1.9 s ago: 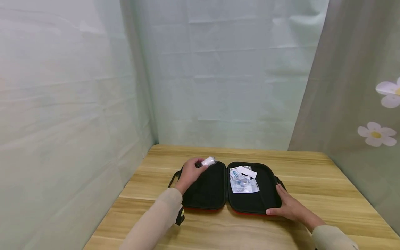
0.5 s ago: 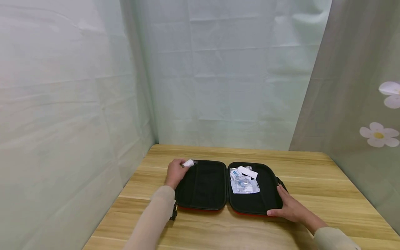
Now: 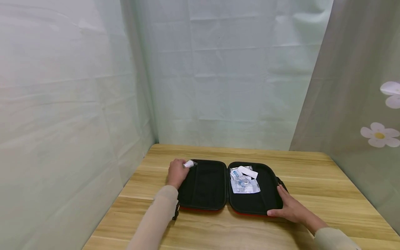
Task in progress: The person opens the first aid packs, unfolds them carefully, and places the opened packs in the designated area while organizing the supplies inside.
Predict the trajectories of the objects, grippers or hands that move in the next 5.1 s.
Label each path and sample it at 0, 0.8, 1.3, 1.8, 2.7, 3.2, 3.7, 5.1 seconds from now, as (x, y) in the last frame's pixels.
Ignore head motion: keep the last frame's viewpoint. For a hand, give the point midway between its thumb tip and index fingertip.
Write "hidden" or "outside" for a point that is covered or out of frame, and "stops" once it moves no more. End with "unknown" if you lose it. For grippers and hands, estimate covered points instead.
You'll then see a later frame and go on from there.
wrapped white gauze roll: (189, 165) (189, 169) (192, 169) (195, 169) (200, 170) (199, 169) (200, 168) (204, 170)
left hand: (180, 166) (180, 170) (183, 170) (189, 172) stops

